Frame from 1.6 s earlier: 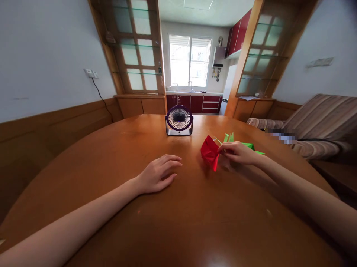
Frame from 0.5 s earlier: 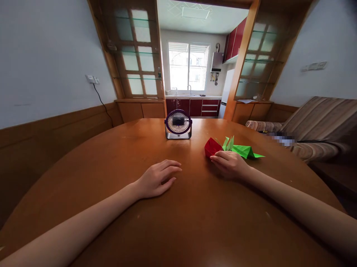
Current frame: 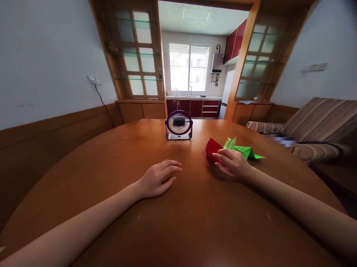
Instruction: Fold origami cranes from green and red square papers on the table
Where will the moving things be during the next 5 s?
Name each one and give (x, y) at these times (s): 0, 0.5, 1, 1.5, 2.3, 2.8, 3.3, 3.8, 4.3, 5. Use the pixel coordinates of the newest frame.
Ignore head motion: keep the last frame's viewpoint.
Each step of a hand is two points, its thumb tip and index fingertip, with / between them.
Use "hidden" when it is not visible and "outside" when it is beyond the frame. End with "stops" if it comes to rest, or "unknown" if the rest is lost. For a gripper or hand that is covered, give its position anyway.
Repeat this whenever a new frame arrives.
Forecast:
red origami paper: (213, 148) (216, 154) (216, 154) (216, 154) (209, 149) (201, 147) (176, 160) (179, 163) (180, 166) (184, 166)
left hand: (174, 177)/(182, 171) (170, 168)/(172, 167) (177, 198)/(186, 194) (174, 195)/(183, 194) (172, 190)/(180, 191) (173, 188)/(180, 189) (173, 167)/(176, 153) (171, 165)/(172, 157) (171, 163)/(172, 162) (178, 173)/(180, 160)
right hand: (218, 163)/(213, 157) (194, 186)/(189, 184) (193, 198)/(182, 194) (196, 199)/(187, 195) (217, 160)/(215, 153) (212, 161)/(207, 163) (192, 161)/(185, 162) (198, 152)/(198, 149) (195, 161)/(195, 158) (197, 157)/(198, 158)

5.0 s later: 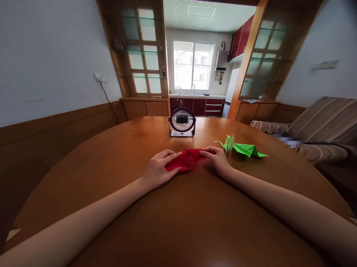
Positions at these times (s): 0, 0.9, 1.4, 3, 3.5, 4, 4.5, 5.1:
red origami paper: (187, 159) (187, 161) (188, 158) (185, 152) (185, 152) (185, 153) (187, 153) (187, 156)
left hand: (181, 166)/(183, 154) (183, 162)/(181, 151) (179, 158)/(178, 156) (170, 144)/(170, 147) (172, 144)/(171, 148) (173, 144)/(172, 146) (177, 144)/(177, 145) (183, 167)/(184, 167)
right hand: (200, 152)/(201, 153) (196, 155)/(192, 155) (197, 152)/(194, 148) unknown

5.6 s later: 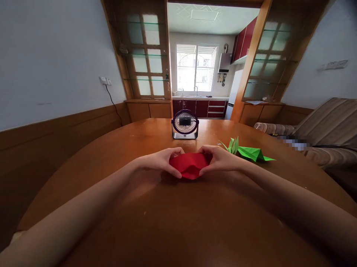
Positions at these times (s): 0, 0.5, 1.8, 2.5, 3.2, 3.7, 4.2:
red origami paper: (190, 165) (190, 160) (203, 154) (198, 155) (191, 160) (189, 166) (187, 172)
left hand: (183, 176)/(184, 163) (189, 174)/(183, 171) (186, 160)/(181, 166) (186, 162)/(181, 169) (181, 159)/(178, 166) (175, 158)/(175, 155) (163, 166)/(169, 154)
right hand: (199, 176)/(197, 160) (200, 174)/(203, 171) (211, 148)/(213, 150) (210, 148)/(214, 151) (200, 161)/(203, 161) (206, 167)/(202, 172) (218, 166)/(212, 172)

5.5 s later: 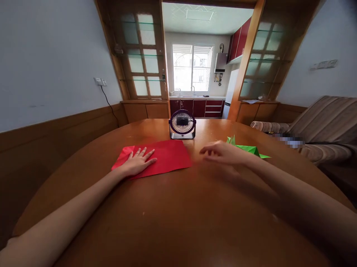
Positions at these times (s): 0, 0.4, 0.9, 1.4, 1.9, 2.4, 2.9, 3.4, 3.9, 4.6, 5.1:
pale green origami crane: (231, 140) (227, 144) (188, 159) (185, 163) (183, 172) (182, 173) (184, 172) (184, 167) (186, 160) stops
left hand: (155, 157)/(152, 149) (157, 157)/(158, 147) (191, 167)/(188, 161) (187, 163)/(188, 155) (187, 163)/(184, 158) (185, 162)/(183, 159) (185, 163)/(185, 161) (180, 159)/(178, 153) (179, 160)/(175, 152) (182, 159)/(185, 158) (186, 163)/(186, 163)
right hand: (205, 157)/(201, 155) (226, 142)/(226, 141) (194, 159)/(192, 152) (194, 160)/(193, 157) (192, 165)/(190, 163) (191, 172)/(192, 168) (196, 167)/(198, 163) (194, 166)/(191, 161) (195, 163)/(196, 158) (199, 154)/(194, 154) (193, 165)/(191, 159)

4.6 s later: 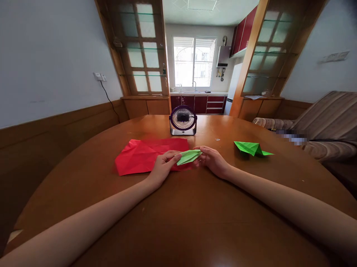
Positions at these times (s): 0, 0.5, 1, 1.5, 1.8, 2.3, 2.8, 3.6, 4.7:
pale green origami crane: (189, 157) (187, 155) (187, 162) (186, 159) (191, 157) (191, 159) (184, 156) (189, 162) (181, 161)
left hand: (182, 156)/(185, 154) (186, 160)/(187, 159) (191, 167)/(185, 162) (182, 156)/(177, 150) (185, 160)/(186, 151) (185, 164)/(182, 162) (178, 162)/(176, 156) (184, 166)/(182, 168) (180, 155)/(173, 144)
right hand: (200, 150)/(195, 150) (193, 161)/(192, 155) (195, 159)/(191, 159) (195, 160)/(195, 162) (194, 159)/(200, 163) (193, 162)/(204, 165) (194, 157)/(200, 162) (191, 161)/(190, 161) (191, 163)/(188, 166)

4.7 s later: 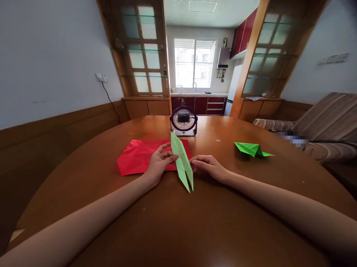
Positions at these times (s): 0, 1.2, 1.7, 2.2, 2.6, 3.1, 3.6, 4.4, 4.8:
pale green origami crane: (182, 162) (188, 160) (189, 159) (188, 160) (188, 159) (189, 159) (188, 160) (189, 158) (197, 152)
left hand: (181, 155)/(174, 145) (189, 160)/(184, 159) (188, 160)/(183, 151) (188, 159)/(186, 155) (186, 158)/(184, 154) (189, 162)/(188, 157) (184, 158)/(185, 157) (188, 159)/(186, 152) (182, 154)/(185, 150)
right hand: (192, 164)/(189, 166) (192, 160)/(193, 159) (192, 159)/(198, 156) (193, 158)/(196, 154) (190, 162)/(193, 156) (192, 167)/(194, 158) (193, 161)/(193, 156) (193, 160)/(193, 155) (196, 152)/(194, 152)

